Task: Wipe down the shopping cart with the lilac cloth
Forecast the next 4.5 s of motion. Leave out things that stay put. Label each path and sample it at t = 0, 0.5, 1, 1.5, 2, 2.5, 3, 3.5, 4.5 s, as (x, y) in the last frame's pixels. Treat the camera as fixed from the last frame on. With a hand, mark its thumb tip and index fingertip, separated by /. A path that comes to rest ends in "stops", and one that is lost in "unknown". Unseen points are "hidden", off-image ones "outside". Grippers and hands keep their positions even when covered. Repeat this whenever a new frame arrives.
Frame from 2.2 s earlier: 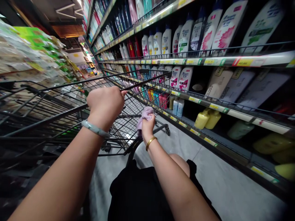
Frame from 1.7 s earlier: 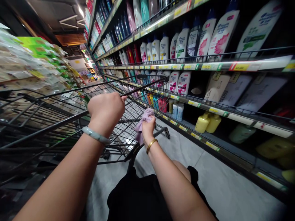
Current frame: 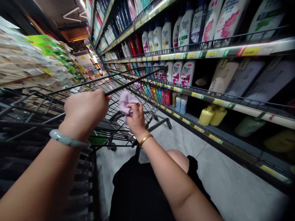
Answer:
black wire shopping cart: (97, 117) (99, 115) (101, 114) (100, 114) (95, 115) (99, 110) (101, 109) (94, 110) (93, 114)
lilac cloth: (127, 103) (130, 109) (138, 112) (137, 113) (138, 124) (139, 128) (137, 123) (125, 118) (133, 138)
left hand: (110, 98)/(100, 101) (110, 97)/(100, 103) (110, 96)/(100, 103) (110, 96)/(100, 103) (112, 104)/(103, 97) (126, 124)/(127, 108) (132, 133)/(134, 125) (121, 137)/(122, 132) (93, 139)/(98, 144)
right hand: (132, 113)/(129, 108) (133, 118)/(129, 113) (138, 117)/(137, 112) (136, 117)/(135, 114) (138, 121)/(138, 119) (138, 124)/(138, 121) (137, 122)/(138, 118) (126, 127)/(126, 122) (136, 129)/(138, 127)

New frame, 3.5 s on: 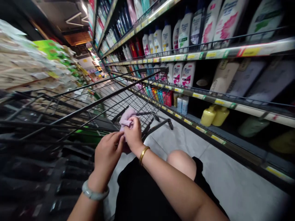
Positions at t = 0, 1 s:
lilac cloth: (127, 119) (134, 139)
left hand: (123, 138)/(124, 133) (96, 140)/(101, 146)
right hand: (127, 128)/(128, 123) (137, 130)/(140, 128)

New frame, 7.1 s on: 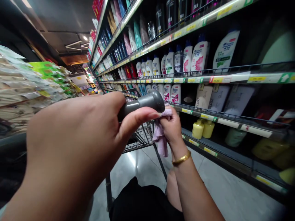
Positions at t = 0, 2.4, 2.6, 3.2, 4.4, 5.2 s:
black wire shopping cart: (131, 129) (130, 126) (130, 128) (129, 130) (92, 138) (60, 172)
lilac cloth: (161, 130) (149, 127) (146, 130) (141, 122) (169, 108) (104, 89)
left hand: (149, 117)/(114, 123) (144, 100)/(120, 108) (144, 101)/(121, 107) (145, 101)/(122, 107) (130, 98)/(126, 98) (80, 111)/(85, 122)
right hand: (159, 118)/(160, 114) (152, 123)/(155, 117) (148, 126)/(149, 120) (145, 123)/(142, 117) (175, 114)/(166, 108) (101, 93)/(104, 97)

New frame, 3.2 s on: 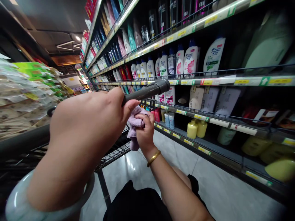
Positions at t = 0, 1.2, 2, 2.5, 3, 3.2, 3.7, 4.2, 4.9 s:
black wire shopping cart: (120, 135) (82, 144) (46, 182) (51, 180) (54, 179) (60, 176) (66, 171) (61, 179) (66, 173)
lilac cloth: (135, 125) (159, 111) (94, 94) (82, 100) (121, 90) (88, 102) (89, 101) (109, 94) (24, 128)
left hand: (136, 105)/(113, 111) (121, 103)/(117, 103) (66, 118)/(74, 128) (49, 125)/(57, 136) (60, 129)/(59, 135) (61, 126)/(64, 133) (40, 142)/(40, 149) (32, 150)/(39, 144) (6, 166)/(24, 154)
right hand: (139, 126)/(136, 119) (165, 117)/(157, 111) (91, 98)/(94, 102) (78, 103)/(89, 103) (110, 89)/(118, 94) (88, 103)/(94, 101) (84, 105)/(89, 98) (97, 93)/(104, 95) (14, 138)/(38, 113)

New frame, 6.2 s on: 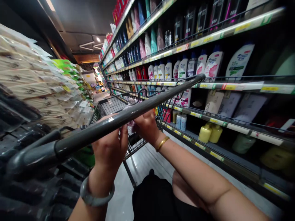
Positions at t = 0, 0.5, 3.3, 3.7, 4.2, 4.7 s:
black wire shopping cart: (131, 120) (140, 119) (147, 116) (143, 115) (144, 114) (150, 108)
lilac cloth: (131, 126) (141, 116) (150, 114) (151, 116) (146, 112) hidden
left hand: (125, 127)/(124, 120) (136, 116)/(135, 102) (141, 111)/(125, 106) (141, 111)/(129, 102) (144, 109)/(137, 104) (154, 110)/(151, 97)
right hand: (129, 124)/(124, 121) (141, 115)/(137, 113) (153, 114)/(151, 109) (152, 112)/(151, 108) (147, 116)/(146, 112) unknown

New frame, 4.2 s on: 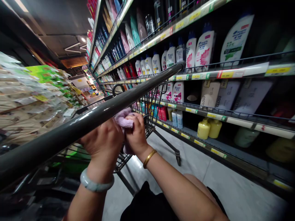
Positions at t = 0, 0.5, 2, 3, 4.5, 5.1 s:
black wire shopping cart: (118, 126) (123, 118) (119, 124) (119, 128) (116, 123) (109, 133)
lilac cloth: (124, 120) hidden (121, 143) (114, 153) (128, 155) (157, 144)
left hand: (115, 120)/(108, 112) (129, 119)/(122, 101) (123, 155)/(104, 143) (116, 168)/(107, 157) (118, 159)/(119, 167) (128, 151)/(130, 149)

